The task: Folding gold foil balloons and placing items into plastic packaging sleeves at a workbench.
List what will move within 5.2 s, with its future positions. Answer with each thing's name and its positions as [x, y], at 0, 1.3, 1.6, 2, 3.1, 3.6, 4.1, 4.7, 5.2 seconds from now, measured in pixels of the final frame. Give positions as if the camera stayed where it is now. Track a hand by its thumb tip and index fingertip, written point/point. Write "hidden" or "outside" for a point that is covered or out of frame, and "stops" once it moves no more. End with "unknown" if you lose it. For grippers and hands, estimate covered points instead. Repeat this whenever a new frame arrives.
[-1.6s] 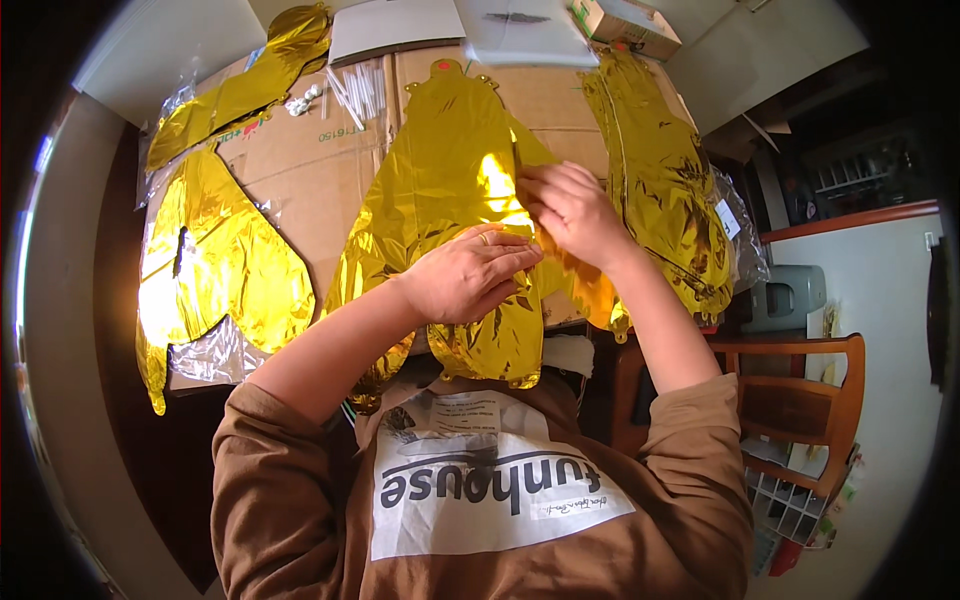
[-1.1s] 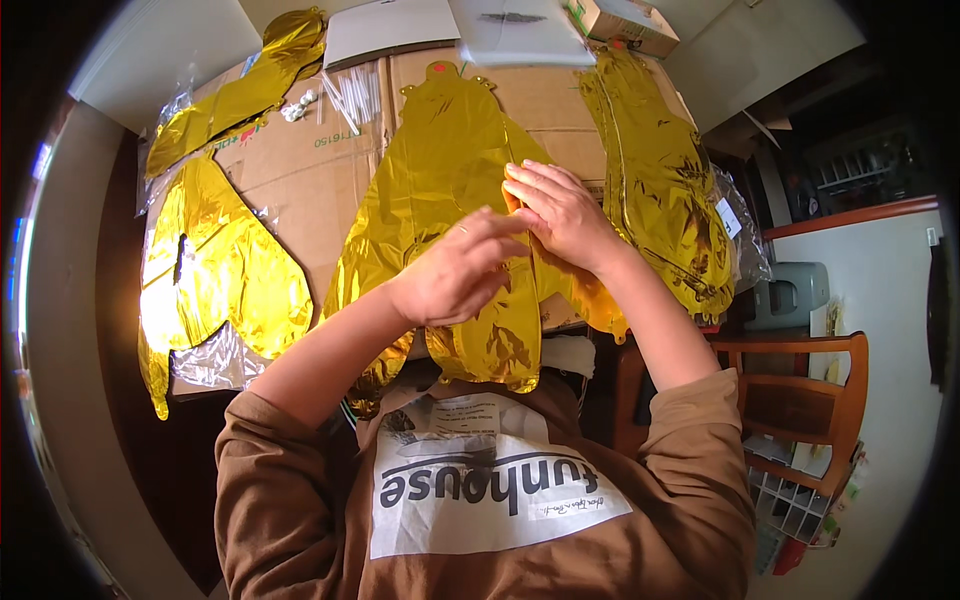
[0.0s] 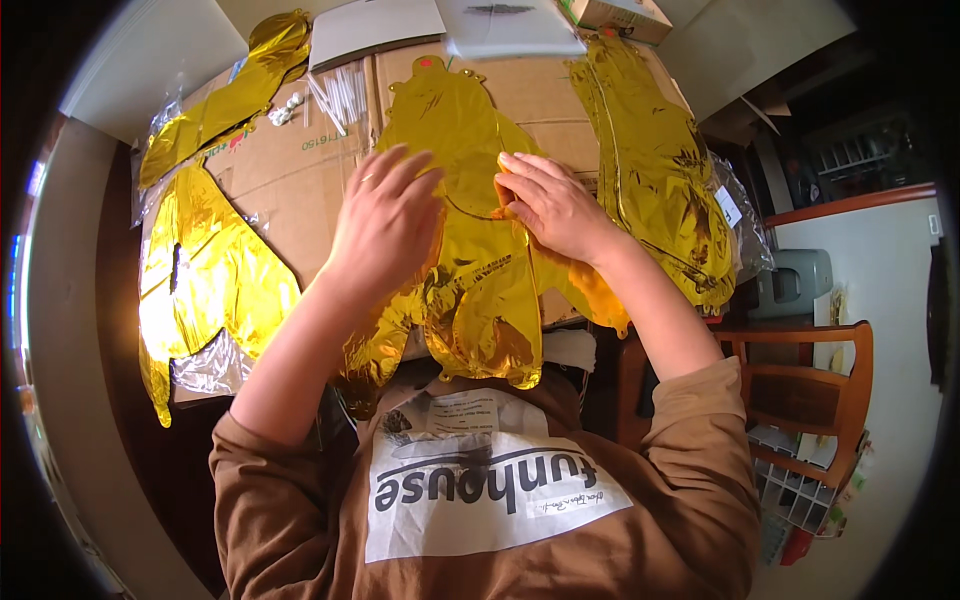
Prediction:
gold foil letter A balloon: [462, 210] [460, 229] [453, 221] [444, 227] [454, 212] stops
left hand: [439, 209]/[445, 170] [496, 169]/[504, 153] [493, 162]/[501, 146] [382, 262]/[384, 231] [491, 251]/[486, 201] [479, 246]/[467, 192] [501, 288]/[496, 202] [502, 287]/[494, 207] [491, 287]/[486, 204]
right hand: [512, 204]/[504, 177] [515, 212]/[510, 195] [520, 215]/[513, 197] [520, 213]/[511, 194] [517, 214]/[508, 195] [517, 214]/[509, 195] [515, 213]/[506, 192] [617, 307]/[639, 317] [513, 339]/[526, 330]

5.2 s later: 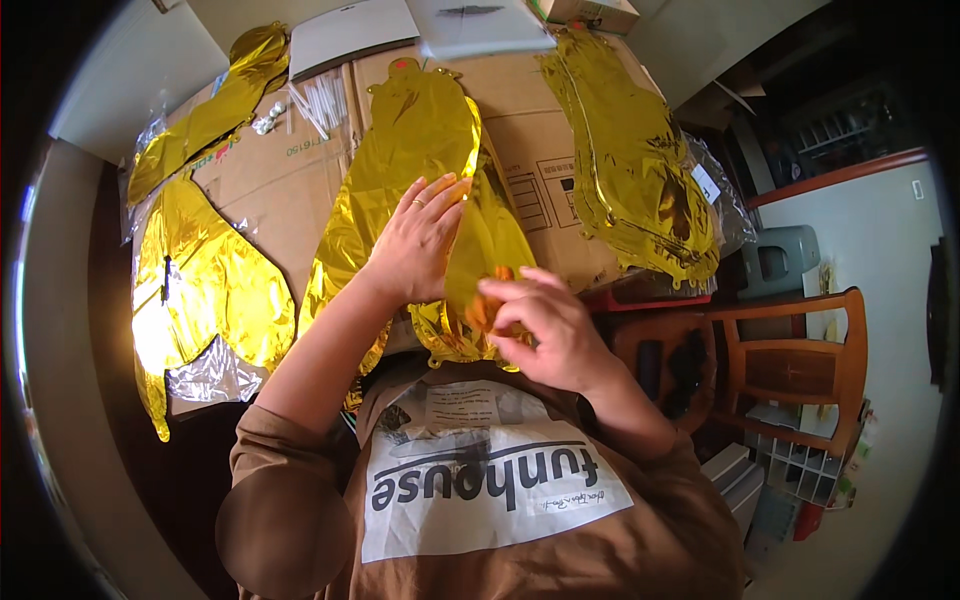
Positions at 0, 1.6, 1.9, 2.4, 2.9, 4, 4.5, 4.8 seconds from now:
gold foil letter A balloon: [442, 202] [438, 201] [442, 202] [441, 205] [446, 212] [439, 209] [428, 215] [424, 211]
left hand: [478, 276]/[468, 194] [465, 260]/[474, 204] [424, 176]/[433, 145] [467, 158]/[475, 126] [466, 158]/[473, 127] [450, 148]/[446, 113] [364, 308]/[318, 281] [358, 286]/[328, 280]
right hand: [503, 322]/[516, 311] [493, 204]/[484, 164] [487, 210]/[483, 165] [489, 226]/[482, 179] [554, 303]/[535, 257] unknown

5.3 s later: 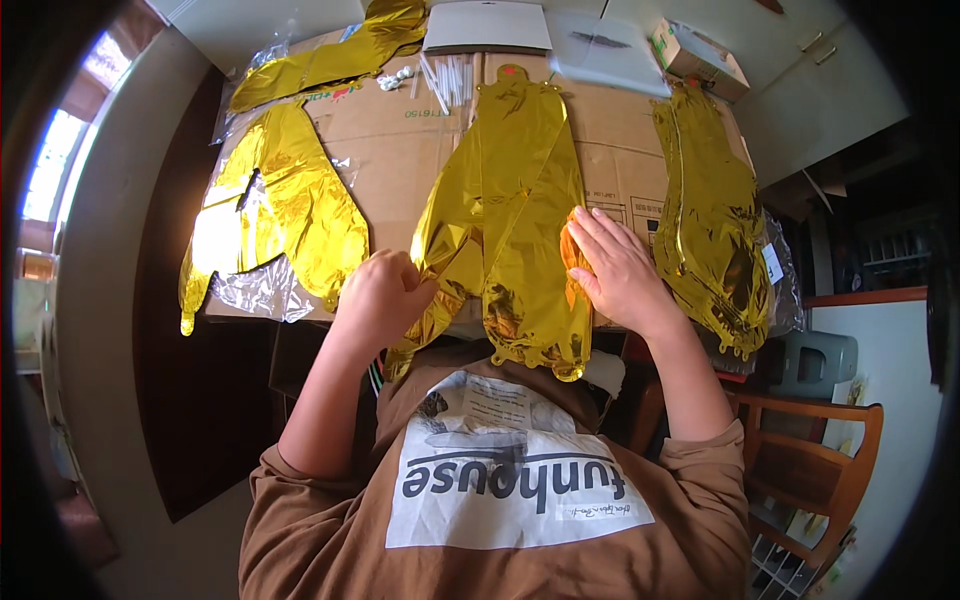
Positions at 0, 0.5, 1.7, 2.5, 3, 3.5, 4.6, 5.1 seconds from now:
left hand: [433, 285]/[402, 286] [405, 190]/[447, 174] [505, 257]/[508, 186] [496, 238]/[491, 181] [490, 222]/[475, 151] [503, 244]/[484, 151] [500, 278]/[483, 160] [496, 341]/[491, 247]

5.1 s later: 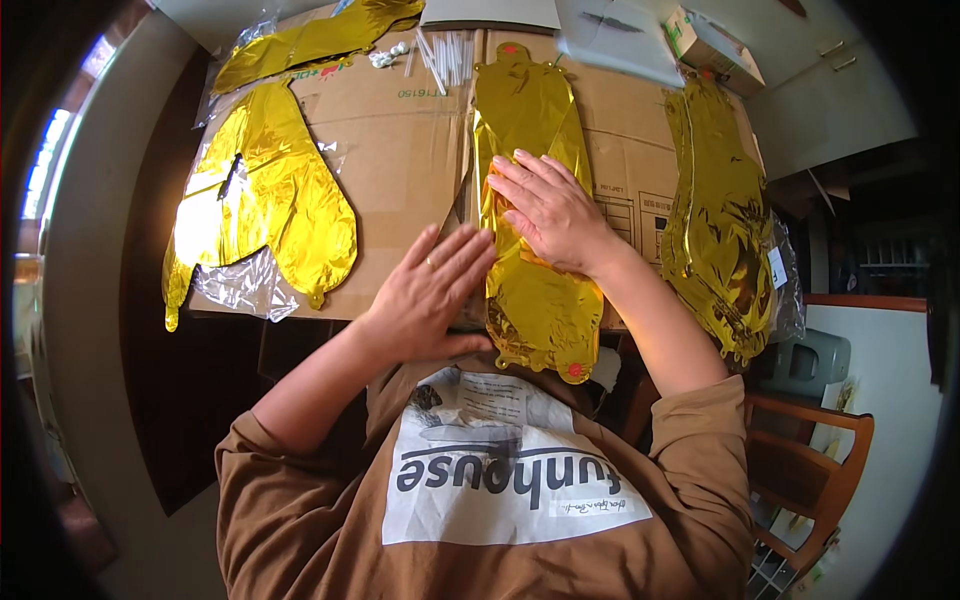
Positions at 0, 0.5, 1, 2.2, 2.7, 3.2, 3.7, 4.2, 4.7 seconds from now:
left hand: [492, 342]/[490, 242] [484, 368]/[487, 287] [494, 158]/[505, 140] [499, 163]/[503, 130] [498, 164]/[504, 130] [500, 163]/[505, 128] [497, 166]/[504, 127] [503, 249]/[516, 205] [516, 255]/[524, 209]
right hand: [507, 214]/[494, 176] [513, 214]/[503, 175] [516, 212]/[511, 173] [516, 231]/[511, 183] [494, 371]/[486, 316] [516, 315]/[508, 265] [570, 263]/[577, 220] [573, 255]/[579, 217] [508, 25]/[515, 10]

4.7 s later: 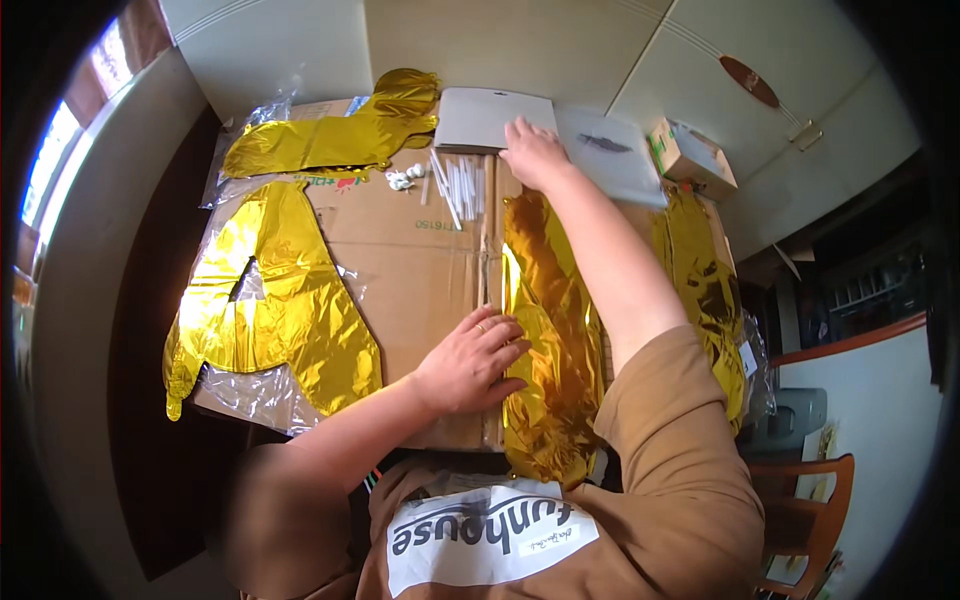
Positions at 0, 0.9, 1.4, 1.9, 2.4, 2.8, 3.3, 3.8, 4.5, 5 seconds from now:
gold foil letter A balloon: [552, 330] [542, 334] [536, 343] [543, 345] [561, 379] [565, 395] [678, 363] [564, 341] [544, 363] [547, 367]
FALL packaging card with white back: [495, 118] [592, 118] [552, 356] [563, 352] [584, 395] [586, 413] [665, 368] [566, 376] stops
left hand: [520, 384]/[528, 344] [480, 327]/[483, 296] [521, 359]/[534, 337] [517, 360]/[536, 338] [536, 405]/[558, 384] [543, 424]/[565, 402] [551, 368]/[556, 340] [465, 374]/[469, 349] [501, 411]/[511, 370] [506, 417]/[513, 383]
right hand: [508, 147]/[515, 130] [611, 142]/[615, 148] [574, 383]/[546, 388] [569, 445]/[558, 445] [606, 447]/[590, 437] [609, 453]/[591, 445] [704, 375]/[712, 379] [533, 434]/[558, 429] [587, 406]/[596, 376] [590, 414]/[599, 384]

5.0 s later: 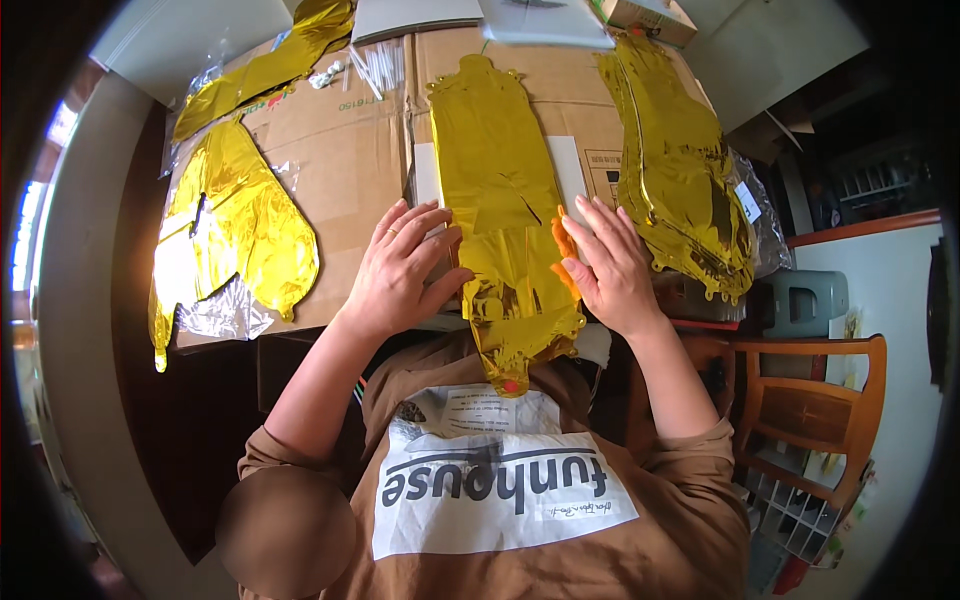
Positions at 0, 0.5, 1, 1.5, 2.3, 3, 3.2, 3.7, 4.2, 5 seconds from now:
gold foil letter A balloon: [499, 210] [506, 226] [510, 231] [511, 222] [519, 206] [508, 170] stops
FALL packaging card with white back: [499, 199] [507, 219] [510, 224] [511, 227] [516, 211] [507, 184] [508, 184] [507, 191] stops
left hand: [462, 272]/[459, 229] [467, 301]/[466, 260] [464, 311]/[467, 269] [453, 304]/[466, 271] [445, 264]/[460, 250] [442, 257]/[463, 230] [442, 256]/[464, 229] [445, 268]/[461, 224] [455, 263]/[471, 224] [464, 262]/[472, 228]
right hand: [563, 260]/[566, 223] [568, 294]/[565, 253] [568, 297]/[566, 261] [574, 288]/[564, 267] [605, 247]/[604, 231] [579, 247]/[574, 222] [561, 279]/[568, 220] [503, 315]/[504, 252] [569, 251]/[572, 222] [570, 253]/[571, 231]

